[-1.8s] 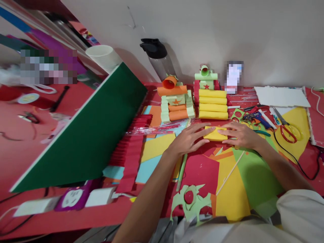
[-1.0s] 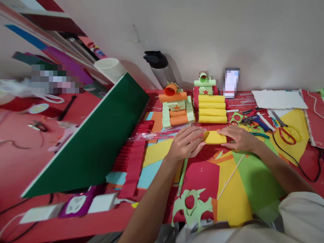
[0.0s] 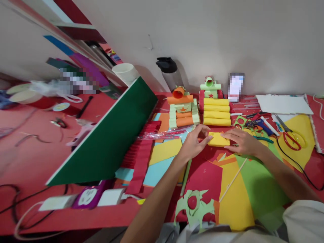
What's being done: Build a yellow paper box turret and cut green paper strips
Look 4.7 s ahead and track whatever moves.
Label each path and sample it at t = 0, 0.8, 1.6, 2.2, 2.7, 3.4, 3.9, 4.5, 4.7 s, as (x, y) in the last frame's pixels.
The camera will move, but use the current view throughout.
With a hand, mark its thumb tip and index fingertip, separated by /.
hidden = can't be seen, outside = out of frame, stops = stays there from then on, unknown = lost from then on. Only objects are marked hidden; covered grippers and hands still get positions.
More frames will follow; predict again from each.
yellow paper box: (219, 140) (218, 138) (217, 138) (217, 137) (218, 138) (222, 131) (221, 130) (222, 128) (220, 130)
left hand: (212, 136)/(211, 132) (198, 132)/(201, 133) (210, 143)/(215, 133) (209, 143)/(215, 132) (211, 143)/(216, 132) (211, 143)/(209, 119) (214, 139)/(212, 123) stops
right hand: (225, 147)/(220, 137) (227, 144)/(219, 135) (226, 147)/(220, 131) (234, 131)/(233, 135) (225, 143)/(218, 133) (231, 126)/(230, 118) (231, 123)/(226, 122) (233, 123)/(227, 118) (230, 125)/(224, 122)

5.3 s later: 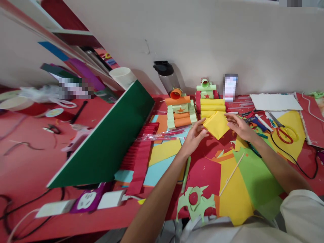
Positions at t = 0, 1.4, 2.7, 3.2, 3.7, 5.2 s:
yellow paper box: (217, 125) (233, 116) (233, 125) (219, 124) (212, 123) (213, 129)
base of yellow paper rolls: (213, 109) (213, 109) (215, 138) (215, 144) stops
left hand: (207, 129)/(206, 119) (203, 122)/(200, 113) (209, 132)/(202, 127) (214, 117)/(212, 110) (209, 120)/(209, 114) (200, 133)/(205, 122)
right hand: (226, 123)/(223, 116) (240, 114)/(236, 116) (236, 117)/(236, 123) (222, 102)/(209, 109) (207, 103)/(201, 106) (219, 121)/(214, 119)

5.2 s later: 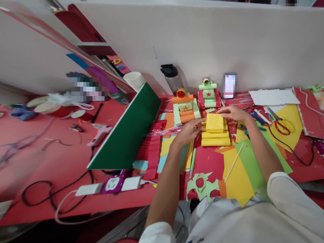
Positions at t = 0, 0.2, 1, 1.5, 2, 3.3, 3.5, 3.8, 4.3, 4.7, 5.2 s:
left hand: (203, 127)/(207, 117) (207, 130)/(207, 114) (209, 133)/(211, 122) (202, 126)/(204, 115) (211, 136)/(209, 115) (210, 133)/(210, 117) (209, 133)/(210, 118) (209, 129)/(209, 121) (208, 132)/(211, 129) (209, 132)/(212, 128) (213, 138)/(212, 117)
right hand: (220, 116)/(215, 114) (217, 115)/(213, 112) (215, 116)/(213, 116) (221, 109)/(219, 107) (227, 113)/(225, 111) (219, 118)/(217, 116) (219, 117)/(217, 116) (216, 116)/(214, 113) (213, 115)/(207, 114) stops

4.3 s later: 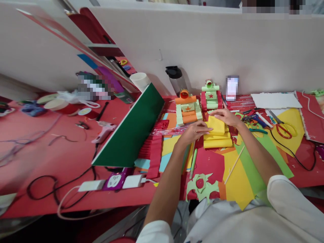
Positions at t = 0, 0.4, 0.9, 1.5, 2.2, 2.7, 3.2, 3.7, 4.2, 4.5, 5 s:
yellow paper box: (216, 126) (216, 126) (216, 128) (217, 128) (219, 127) (222, 122) (221, 123) (221, 124) (220, 125) (220, 121) (223, 115)
left hand: (210, 134)/(213, 130) (210, 134)/(213, 129) (214, 139)/(213, 119) (214, 139)/(213, 120) (210, 148)/(209, 120) (212, 133)/(210, 117) (215, 132)/(214, 119) (212, 130)/(213, 121) (213, 131)/(212, 123) (214, 128)/(211, 121) (214, 125)/(212, 119)
right hand: (214, 116)/(209, 115) (213, 115)/(209, 115) (213, 117)/(209, 116) (212, 119)/(209, 120) (215, 117)/(211, 118) (227, 113)/(222, 110) (227, 121)/(221, 115) (230, 132)/(217, 113) (229, 131)/(213, 115) (228, 128)/(215, 111) (225, 113)/(219, 99)

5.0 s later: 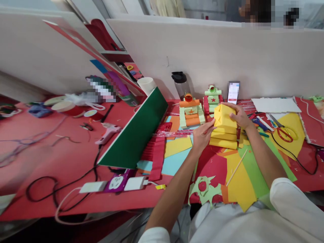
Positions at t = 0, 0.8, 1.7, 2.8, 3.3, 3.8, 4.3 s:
yellow paper box: (225, 118) (223, 123) (220, 120) (218, 116) (219, 116) (218, 124) (219, 125)
left hand: (217, 128)/(215, 121) (212, 121)/(211, 125) (211, 121)/(209, 124) (206, 118)/(207, 118) (210, 119)/(209, 123) (208, 120)/(209, 120) (210, 122)/(208, 123)
right hand: (228, 115)/(221, 103) (219, 121)/(214, 113) (217, 114)/(214, 109) (218, 110)/(215, 105) (218, 109)/(215, 105) (213, 119)/(210, 116) (214, 120)/(210, 118)

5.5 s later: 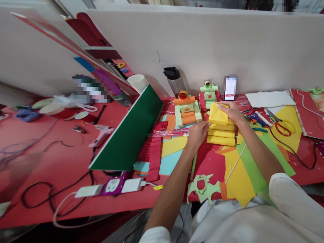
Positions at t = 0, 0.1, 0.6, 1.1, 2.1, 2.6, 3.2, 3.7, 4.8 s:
yellow paper box: (219, 114) (220, 115) (224, 123) (220, 121) (207, 112) (212, 115) (211, 119) (209, 118) (214, 120)
blue glue gun: (257, 119) (257, 119) (257, 119) (257, 119) (257, 119) (257, 119) (257, 119) (257, 119) (255, 105)
left hand: (211, 125)/(211, 127) (212, 126)/(212, 129) (210, 131)/(210, 124) (217, 139)/(211, 123) (206, 119)/(205, 116) (212, 126)/(200, 107) (212, 131)/(202, 110) (211, 129)/(199, 111) (215, 133)/(206, 113)
right hand: (216, 106)/(214, 105) (217, 107)/(215, 107) (222, 117)/(220, 118) (219, 113)/(217, 114) (216, 115)/(210, 103) (221, 115)/(214, 105) (229, 110)/(223, 102) (253, 129)/(260, 131) (249, 109)/(249, 109)

